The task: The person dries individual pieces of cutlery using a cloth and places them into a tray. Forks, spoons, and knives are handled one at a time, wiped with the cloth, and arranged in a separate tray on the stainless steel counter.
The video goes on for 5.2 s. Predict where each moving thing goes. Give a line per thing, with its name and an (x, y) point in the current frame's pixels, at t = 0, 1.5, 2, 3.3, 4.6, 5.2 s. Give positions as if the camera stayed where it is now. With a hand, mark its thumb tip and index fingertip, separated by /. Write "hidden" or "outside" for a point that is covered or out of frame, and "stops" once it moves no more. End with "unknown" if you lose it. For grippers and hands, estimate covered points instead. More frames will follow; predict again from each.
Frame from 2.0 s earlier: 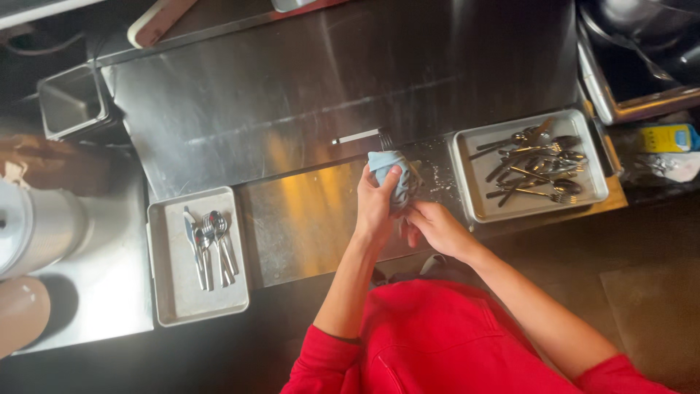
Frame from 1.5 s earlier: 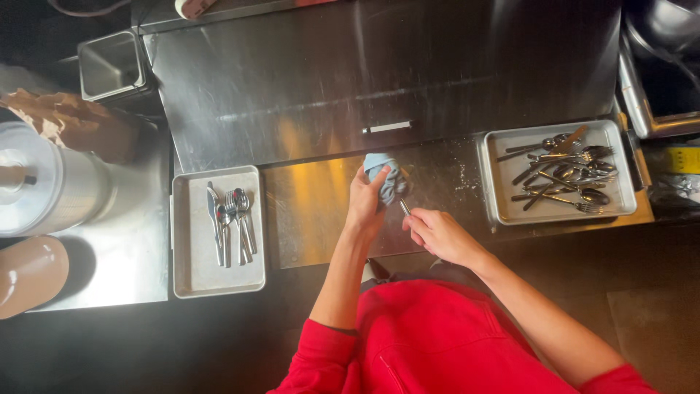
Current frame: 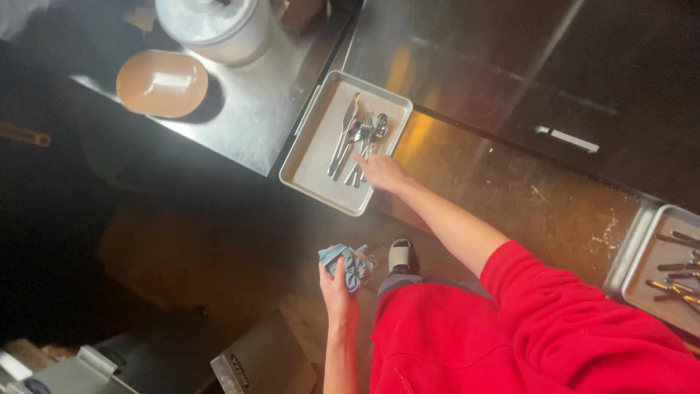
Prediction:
light blue cloth: (348, 265) (520, 289) (548, 305) outside outside (681, 285)
left hand: (349, 255)/(335, 242) (504, 312)/(520, 274) (534, 327)/(553, 296) outside outside outside/(697, 299)
right hand: (356, 152)/(365, 171) outside outside outside outside (699, 275)/(685, 266)

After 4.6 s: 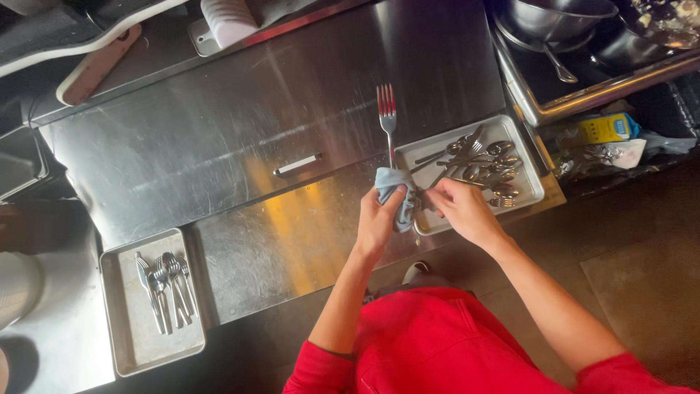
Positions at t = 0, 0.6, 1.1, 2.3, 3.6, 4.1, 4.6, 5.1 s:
light blue cloth: (397, 194) (397, 223) (390, 230) (335, 194) (309, 219) (286, 243) (289, 247) (293, 252)
steel fork: (390, 148) (394, 177) (387, 180) (360, 219) (335, 243) (335, 230) (298, 253) (301, 264)
left hand: (409, 186)/(405, 194) (415, 215)/(406, 228) (403, 222)/(395, 233) (351, 190)/(344, 191) (323, 214)/(315, 215) (293, 232)/(294, 238) (299, 236)/(297, 246) (301, 247)/(300, 252)
right hand: (430, 196)/(430, 202) (406, 204)/(398, 204) (387, 203)/(383, 199) (373, 234)/(367, 240) (355, 259)/(357, 267) (350, 252)/(350, 263) (316, 281)/(323, 269) (326, 267)/(332, 272)

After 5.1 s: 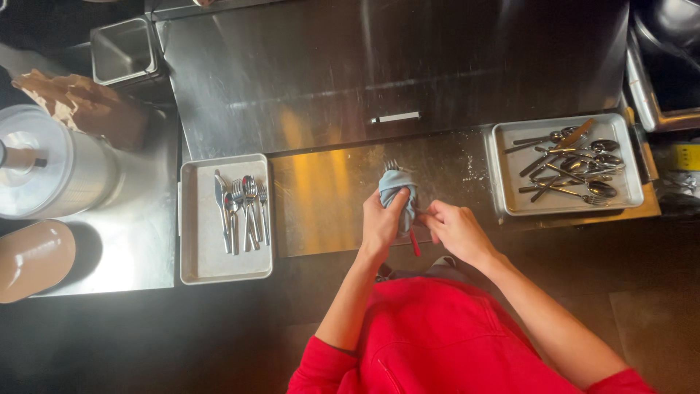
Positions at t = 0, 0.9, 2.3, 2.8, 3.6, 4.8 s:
light blue cloth: (398, 195) (418, 222) (278, 319) (339, 253) (428, 243) (462, 235)
steel fork: (404, 208) (428, 196) (254, 216) hidden hidden hidden
steel table knife: (558, 148) (558, 148) (558, 148) (558, 148) (558, 148) (569, 138)
left hand: (408, 191)/(405, 196) (426, 228)/(419, 221) (285, 311)/(286, 314) (337, 246)/(335, 247) (429, 235)/(425, 231) (463, 227)/(456, 223)
right hand: (423, 218)/(426, 225) (441, 151)/(428, 159) (243, 212)/(263, 228) (443, 245)/(446, 274) (607, 154)/(598, 163) (597, 115)/(597, 115)

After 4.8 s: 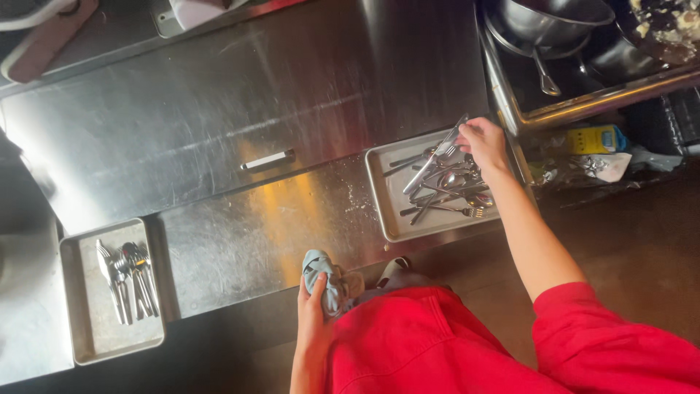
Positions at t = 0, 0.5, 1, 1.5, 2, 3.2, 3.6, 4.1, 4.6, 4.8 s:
light blue cloth: (326, 280) (329, 220) (364, 206) (340, 205) (307, 213) (273, 249) (273, 252) (262, 246) (220, 235) (205, 229)
steel table knife: (435, 155) (446, 126) (400, 138) (350, 153) (314, 175) (256, 203) (250, 206) (251, 230) (261, 257) (259, 251)
left hand: (323, 273)/(323, 267) (339, 231)/(330, 217) (377, 219)/(371, 183) (349, 218)/(336, 180) (315, 226)/(298, 197) (282, 250)/(277, 236) (280, 253)/(273, 232) (272, 247)/(267, 234) (231, 229)/(227, 223) (216, 221)/(210, 219)
right hand: (460, 128)/(462, 126) (476, 94)/(478, 90) (420, 99)/(421, 94) (354, 175)/(355, 168) (322, 218)/(322, 202) (294, 261)/(293, 257) (295, 265)/(301, 267) (296, 286)/(306, 289) (295, 286)/(307, 306) (302, 286)/(308, 307)

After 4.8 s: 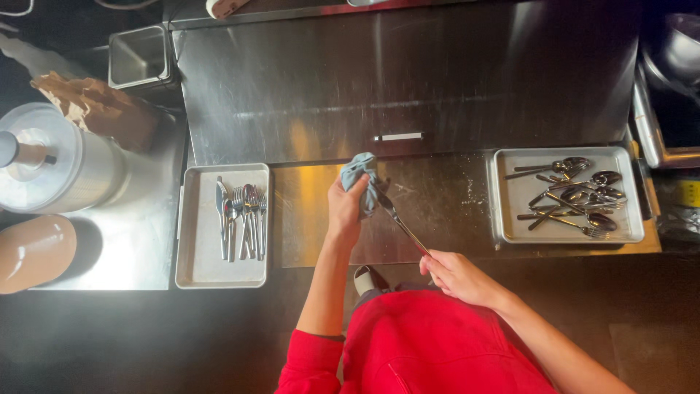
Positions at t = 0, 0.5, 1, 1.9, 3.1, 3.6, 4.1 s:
light blue cloth: (361, 181) (392, 213) (373, 183) (403, 200) (408, 216) (398, 217) (384, 227)
steel table knife: (395, 216) (407, 202) (398, 209) (416, 191) (422, 198) (411, 203) (401, 211)
left hand: (375, 176)/(366, 173) (404, 205)/(401, 212) (389, 178)/(378, 180) (422, 188)/(412, 193) (427, 221)/(403, 192) (413, 225)/(394, 201) (402, 240)/(382, 207)
right hand: (428, 259)/(431, 280) (427, 246)/(429, 266) (425, 245)/(424, 265) (427, 234)/(424, 251) (411, 260)/(415, 212) (403, 260)/(416, 263) (397, 201)/(413, 221)

